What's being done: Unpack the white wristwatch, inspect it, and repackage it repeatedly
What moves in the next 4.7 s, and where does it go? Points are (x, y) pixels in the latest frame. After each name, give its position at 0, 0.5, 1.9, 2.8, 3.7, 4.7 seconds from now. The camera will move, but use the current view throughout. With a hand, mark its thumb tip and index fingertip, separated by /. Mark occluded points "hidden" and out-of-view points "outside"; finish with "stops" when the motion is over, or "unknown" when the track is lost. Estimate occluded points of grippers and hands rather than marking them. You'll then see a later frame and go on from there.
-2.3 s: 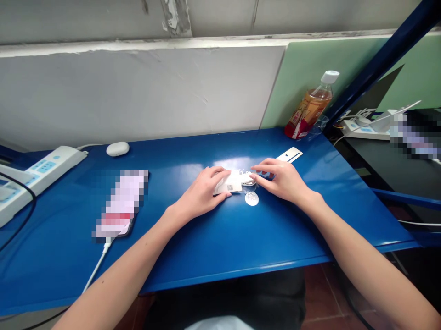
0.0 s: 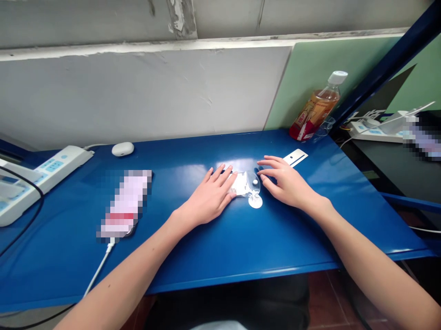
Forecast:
white wristwatch: hidden hidden hidden hidden (247, 180) (248, 191)
clear plastic watch pouch with white insert: (239, 184) (238, 185) (237, 185) (239, 183) (241, 181) (249, 201)
left hand: (236, 194)/(240, 175) (237, 193)/(236, 174) (236, 193)/(235, 175) (238, 193)/(237, 173) (226, 187)/(230, 162) (246, 228)/(243, 178)
right hand: (261, 177)/(255, 179) (249, 191)/(240, 180) (245, 192)/(240, 180) (259, 175)/(250, 171) (263, 178)/(255, 178) (251, 177)/(249, 179)

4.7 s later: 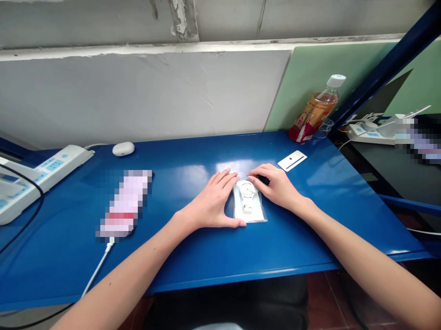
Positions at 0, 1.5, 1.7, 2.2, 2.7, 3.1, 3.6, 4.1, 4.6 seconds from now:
white wristwatch: (247, 192) (241, 186) (241, 186) (241, 186) (241, 185) (241, 185) (241, 185) (244, 182) (246, 185)
clear plastic watch pouch with white insert: (249, 202) (241, 193) (241, 193) (240, 193) (241, 193) (241, 193) (240, 193) (238, 185) (238, 185)
left hand: (246, 228)/(242, 179) (240, 216)/(234, 170) (239, 217)/(233, 170) (239, 215)/(234, 171) (238, 214)/(232, 172) (238, 213)/(233, 171) (237, 212)/(233, 171) (225, 186)/(225, 171) (232, 201)/(230, 172)
right hand: (251, 178)/(248, 180) (248, 214)/(244, 171) (249, 216)/(244, 171) (250, 212)/(244, 171) (254, 212)/(246, 171) (253, 213)/(245, 171) (253, 210)/(244, 171) (254, 190)/(259, 186) (255, 196)/(247, 171)

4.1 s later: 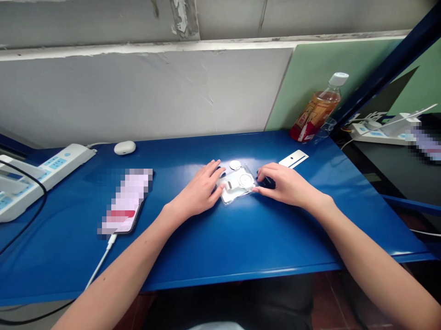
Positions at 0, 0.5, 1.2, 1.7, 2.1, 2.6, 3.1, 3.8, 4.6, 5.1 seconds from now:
left hand: (225, 185)/(226, 170) (232, 200)/(230, 171) (229, 200)/(222, 169) (229, 200)/(226, 171) (230, 198)/(225, 170) (231, 199)/(225, 170) (231, 199)/(228, 170) (229, 188)/(231, 177) (236, 202)/(237, 177) (236, 209)/(232, 176)
right hand: (255, 189)/(259, 185) (255, 195)/(247, 170) (254, 198)/(249, 170) (254, 199)/(248, 168) (254, 200)/(249, 168) (253, 199)/(249, 169) (253, 198)/(250, 167) (257, 189)/(248, 181) (255, 182)/(250, 178) (252, 205)/(246, 176)

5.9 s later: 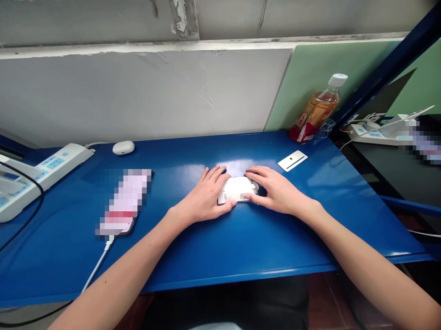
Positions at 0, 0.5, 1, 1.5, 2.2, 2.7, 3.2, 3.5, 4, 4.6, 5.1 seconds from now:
white wristwatch: hidden hidden hidden (250, 187) (251, 186) (250, 184) (256, 184) (256, 184) (258, 185) (273, 169) (304, 152)
right hand: (247, 196)/(243, 177) (251, 189)/(242, 178) (254, 191)/(239, 178) (258, 185)/(244, 176) (250, 196)/(243, 186) (249, 192)/(243, 186) (263, 187)/(257, 182) (261, 192)/(253, 178) (253, 193)/(247, 184) (271, 173)/(268, 167) (287, 155)/(292, 158)

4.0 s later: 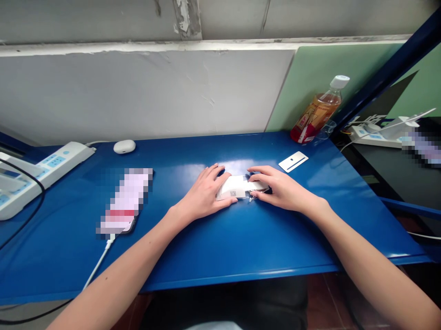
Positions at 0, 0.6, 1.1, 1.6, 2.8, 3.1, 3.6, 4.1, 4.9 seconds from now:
white wristwatch: (258, 185) (274, 169) (305, 153) (291, 162) (239, 160) (238, 162) (241, 161) (240, 158) (249, 167)
clear plastic watch pouch with white insert: (234, 187) (232, 187) (235, 189) (236, 190) (220, 189) stops
left hand: (235, 201)/(232, 179) (235, 201)/(229, 178) (238, 199)/(232, 173) (239, 199)/(232, 173) (245, 185)/(259, 199) (246, 188)/(263, 203) (245, 185)/(263, 200) (244, 185)/(263, 198) (252, 191)/(256, 196)
right hand: (254, 193)/(248, 185) (272, 174)/(269, 168) (289, 156)/(293, 159) (291, 150)/(282, 164) (247, 147)/(221, 150) (243, 151)/(220, 153) (245, 154)/(221, 155) (245, 152)/(223, 153) (248, 148)/(241, 151)

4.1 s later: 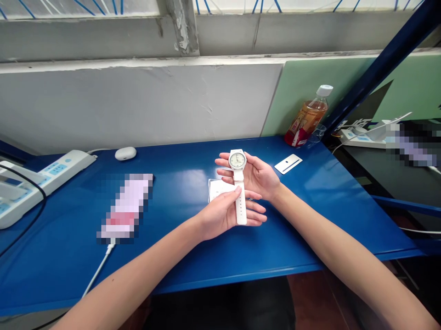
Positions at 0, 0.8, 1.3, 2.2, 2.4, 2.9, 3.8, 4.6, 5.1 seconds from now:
white wristwatch: (237, 161) (246, 169) (241, 170) (240, 168) (243, 165) (240, 178) (245, 187) (234, 177) (240, 187)
clear plastic watch pouch with white insert: (220, 190) (220, 190) (220, 190) (220, 190) (220, 190) (220, 190) (220, 190) (220, 190) (235, 195)
left hand: (242, 186)/(261, 199) (249, 191)/(253, 196) (252, 197)/(265, 205) (247, 195)/(261, 203) (235, 184)/(257, 194) (243, 189)/(248, 176) (254, 197)/(258, 202) (239, 187)/(242, 188) (229, 190)/(238, 180)
right hand: (242, 155)/(221, 156) (245, 151)/(238, 154) (234, 166)/(220, 161) (243, 158)/(222, 161) (249, 146)/(240, 154) (232, 178)/(227, 175) (262, 145)/(221, 162) (251, 157)/(234, 157) (244, 191)/(239, 182)

